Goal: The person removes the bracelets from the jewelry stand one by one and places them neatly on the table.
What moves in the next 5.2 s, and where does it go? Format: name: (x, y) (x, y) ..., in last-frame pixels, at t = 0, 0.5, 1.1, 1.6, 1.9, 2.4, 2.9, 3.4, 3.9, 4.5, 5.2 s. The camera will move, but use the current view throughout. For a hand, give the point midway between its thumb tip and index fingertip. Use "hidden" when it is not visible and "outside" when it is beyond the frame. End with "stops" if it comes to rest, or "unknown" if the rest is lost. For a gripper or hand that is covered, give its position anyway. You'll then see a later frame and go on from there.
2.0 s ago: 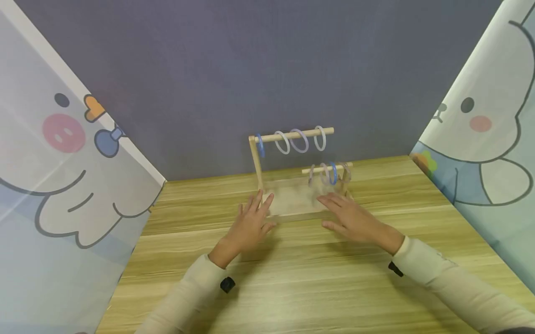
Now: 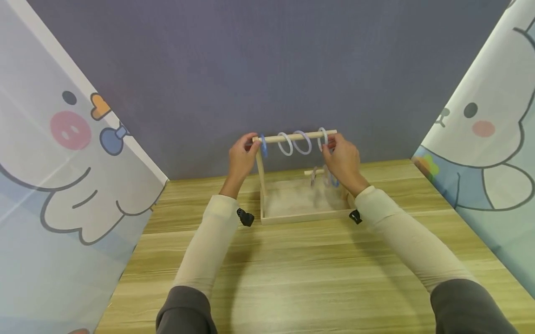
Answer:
white bracelet: (323, 140) (323, 140) (328, 140) (339, 139) (343, 140) (347, 144) (345, 153) (331, 170) (313, 194) (294, 220) (285, 239)
right hand: (328, 140) (327, 139) (334, 138) (346, 138) (353, 139) (362, 141) (362, 151) (346, 167) (324, 189) (302, 216) (291, 235)

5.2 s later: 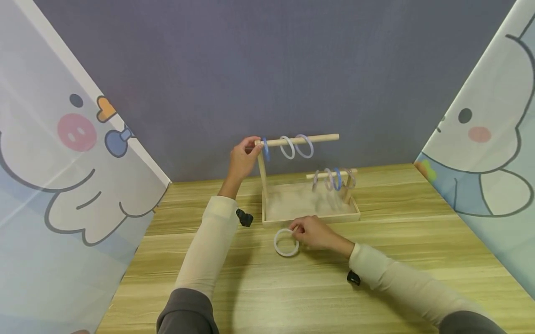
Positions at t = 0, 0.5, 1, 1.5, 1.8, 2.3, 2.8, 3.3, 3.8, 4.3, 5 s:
right hand: (292, 237) (288, 241) (283, 240) (282, 239) (282, 240) (282, 240) (283, 241) (284, 240) (285, 233) (286, 220) (295, 179)

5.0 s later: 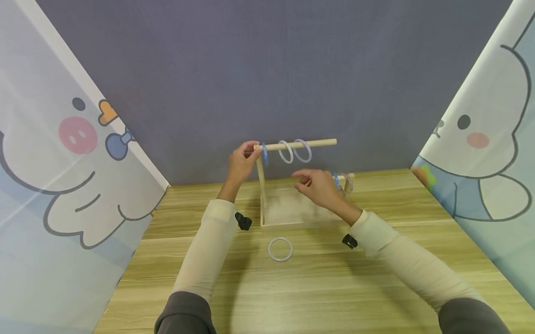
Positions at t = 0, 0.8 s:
right hand: (293, 182) (312, 155)

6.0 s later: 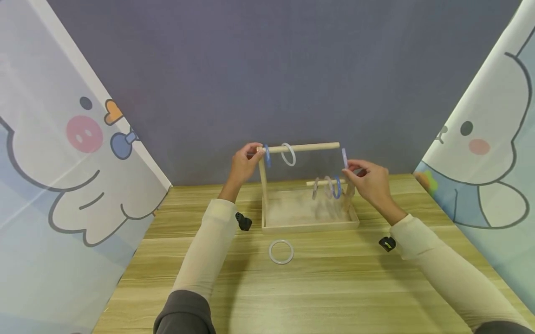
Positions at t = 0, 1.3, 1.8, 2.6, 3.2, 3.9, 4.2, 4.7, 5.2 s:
lavender bracelet: (344, 159) (310, 217) (305, 234) (306, 241) (310, 246) stops
right hand: (349, 167) (316, 230) (311, 249) (311, 257) (313, 260) (317, 269) (317, 270) (314, 265) (307, 242)

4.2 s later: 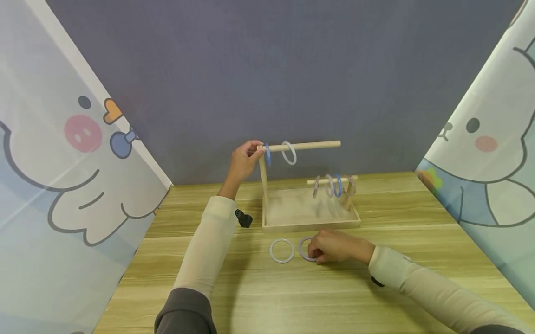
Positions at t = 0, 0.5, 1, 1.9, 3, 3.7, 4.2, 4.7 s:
right hand: (318, 269) (315, 264) (308, 242) (303, 197) (301, 158) (293, 156) stops

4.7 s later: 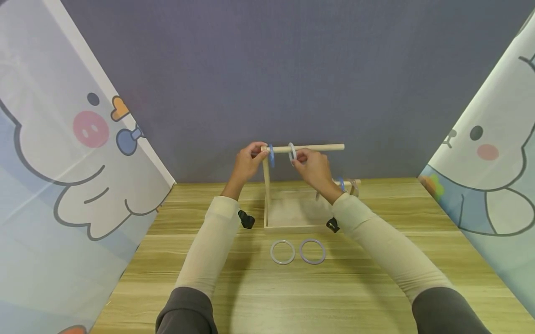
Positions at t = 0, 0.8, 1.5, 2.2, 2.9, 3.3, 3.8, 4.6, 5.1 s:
white bracelet: (293, 155) (296, 150) (307, 149) (319, 147) (331, 147) (336, 148) (343, 148) (351, 151) (353, 157)
right hand: (293, 159) (295, 155) (307, 155) (319, 153) (333, 153) (338, 154) (344, 154) (352, 156) (353, 164)

